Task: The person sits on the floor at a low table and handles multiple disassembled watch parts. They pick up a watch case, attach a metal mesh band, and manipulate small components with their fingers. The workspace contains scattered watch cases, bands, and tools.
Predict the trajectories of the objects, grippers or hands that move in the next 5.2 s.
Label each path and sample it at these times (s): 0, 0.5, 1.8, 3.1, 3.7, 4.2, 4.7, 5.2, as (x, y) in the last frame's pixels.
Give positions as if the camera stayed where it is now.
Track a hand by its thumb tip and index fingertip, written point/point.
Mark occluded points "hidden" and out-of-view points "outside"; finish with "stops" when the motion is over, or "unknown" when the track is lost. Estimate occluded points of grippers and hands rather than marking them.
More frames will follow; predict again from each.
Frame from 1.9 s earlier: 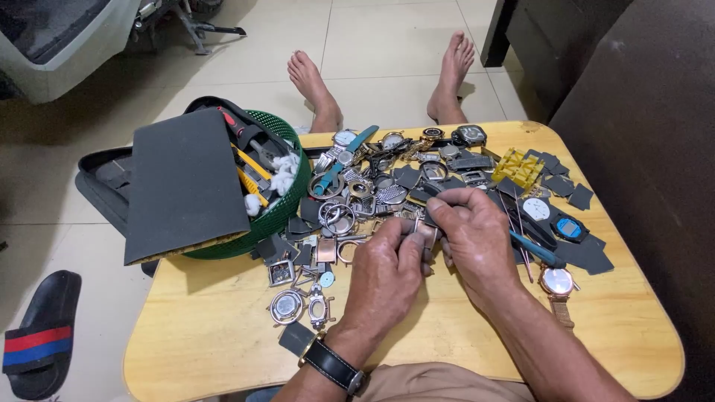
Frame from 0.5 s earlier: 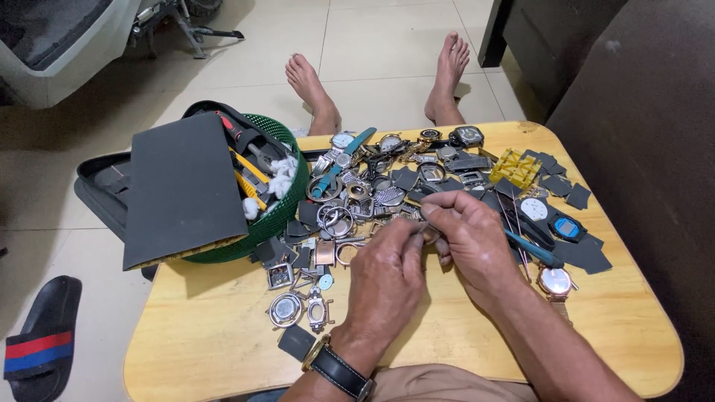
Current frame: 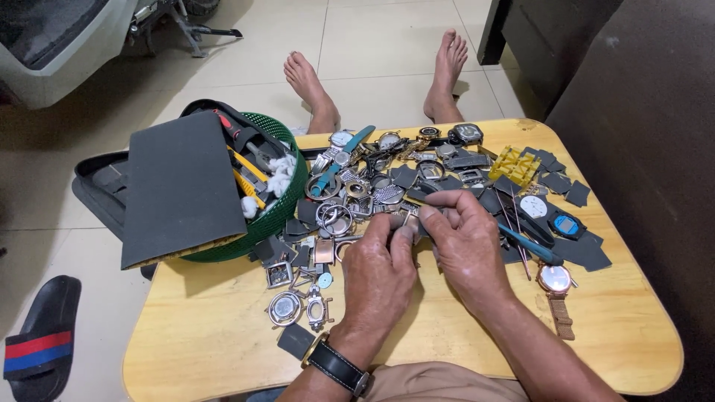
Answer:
small rectangular rose-gold watch case: (411, 222) (422, 234) (422, 240) (420, 239) (416, 232) (410, 225) (418, 229) (414, 229)
left hand: (407, 231)/(407, 233) (414, 238)/(418, 241) (411, 242)/(419, 243) (408, 241)/(412, 245) (403, 236)/(409, 233) stops

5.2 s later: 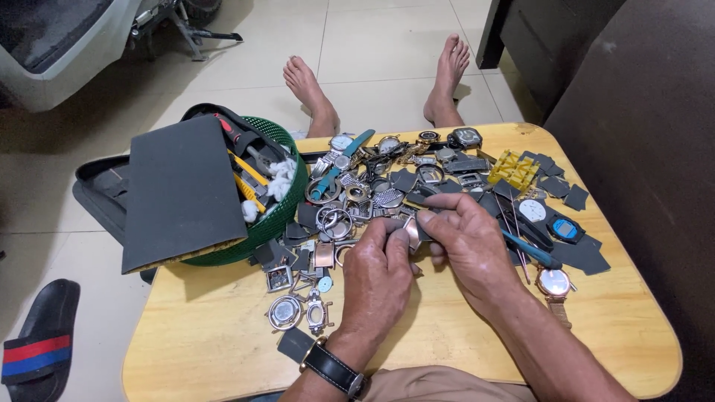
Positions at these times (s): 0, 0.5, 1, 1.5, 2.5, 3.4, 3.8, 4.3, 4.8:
small rectangular rose-gold watch case: (412, 232) (411, 232) (423, 246) (419, 244) (424, 243) (420, 238) (421, 241) (421, 241) (415, 237)
left hand: (404, 236)/(411, 236) (402, 235)/(410, 233) (411, 244)/(415, 251) (406, 242)/(412, 246) (413, 243)/(416, 248) (407, 240)/(411, 242) stops

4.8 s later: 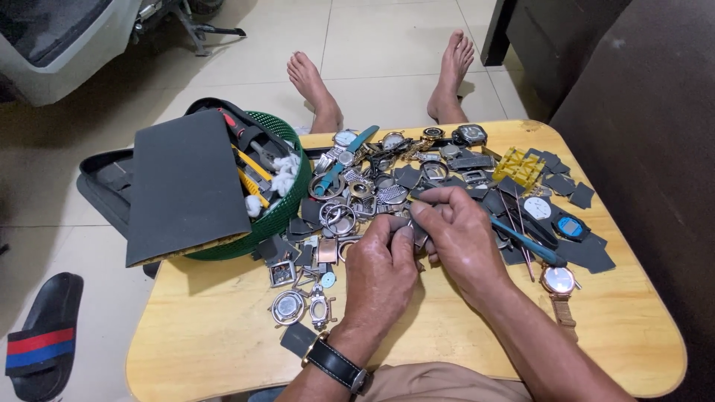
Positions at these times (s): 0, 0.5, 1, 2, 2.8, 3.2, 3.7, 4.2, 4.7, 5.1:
small rectangular rose-gold watch case: (418, 233) (419, 229) (411, 225) (407, 227) (405, 222) (408, 223) (415, 230) (421, 234) (404, 224) (418, 231)
left hand: (406, 235)/(412, 238) (407, 233)/(413, 235) (406, 234)/(402, 218) (408, 237)/(403, 219) (404, 237)/(413, 230) (404, 235)/(413, 228) (414, 240)/(419, 235) stops

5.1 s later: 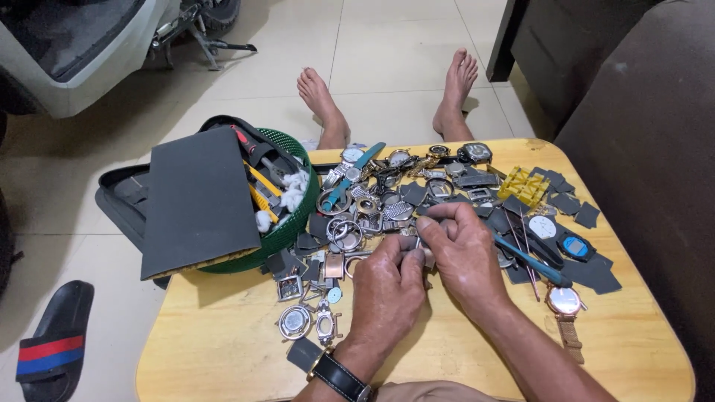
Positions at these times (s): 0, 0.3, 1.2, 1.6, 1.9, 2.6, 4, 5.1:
small rectangular rose-gold watch case: (422, 248) (415, 242) (418, 246) (426, 251) (428, 256) (420, 250) (427, 254) (411, 237)
left hand: (416, 256)/(422, 252) (411, 252)/(415, 248) (414, 253)/(418, 252) (417, 254)/(420, 250) (418, 256)/(425, 255) (412, 253)/(420, 248) (417, 256)/(421, 255) (401, 242)/(408, 240)

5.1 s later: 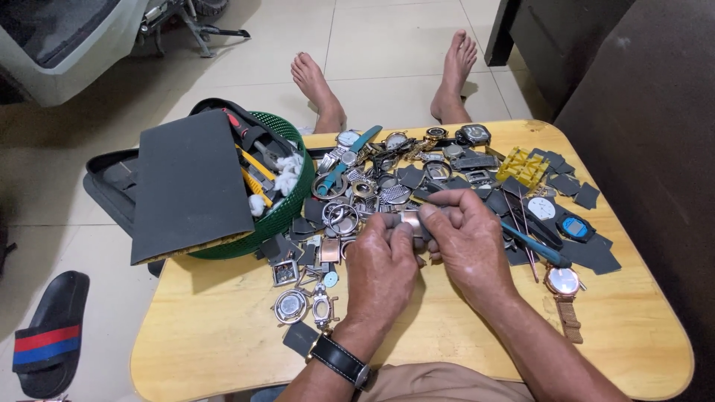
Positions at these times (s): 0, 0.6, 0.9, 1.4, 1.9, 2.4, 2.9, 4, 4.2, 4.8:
small rectangular rose-gold watch case: (411, 221) (418, 226) (423, 234) (425, 230) (430, 229) (424, 228) (427, 237) (413, 223) (411, 221) (419, 224)
left hand: (400, 226)/(408, 224) (412, 233)/(415, 234) (415, 237)/(418, 232) (418, 237)/(421, 235) (422, 238)/(423, 239) (416, 235)/(417, 234) (417, 240)/(419, 240) (409, 233)/(411, 230) (410, 230)/(413, 228) (415, 234)/(417, 234)

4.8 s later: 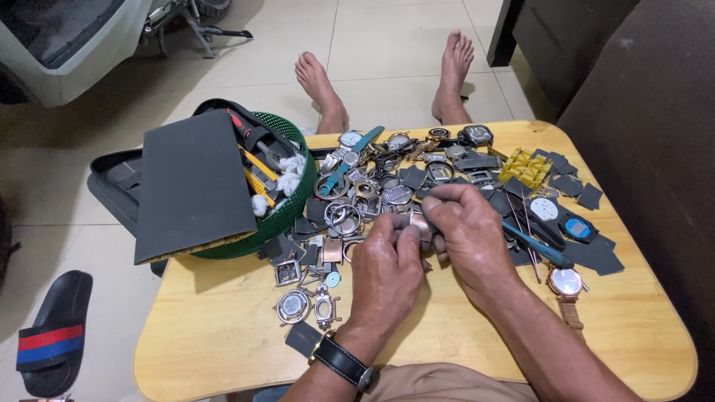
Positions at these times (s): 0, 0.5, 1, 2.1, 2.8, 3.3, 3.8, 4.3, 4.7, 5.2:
small rectangular rose-gold watch case: (419, 223) (428, 230) (430, 235) (429, 237) (426, 230) (425, 231) (423, 228) (421, 225) (428, 228) (420, 225)

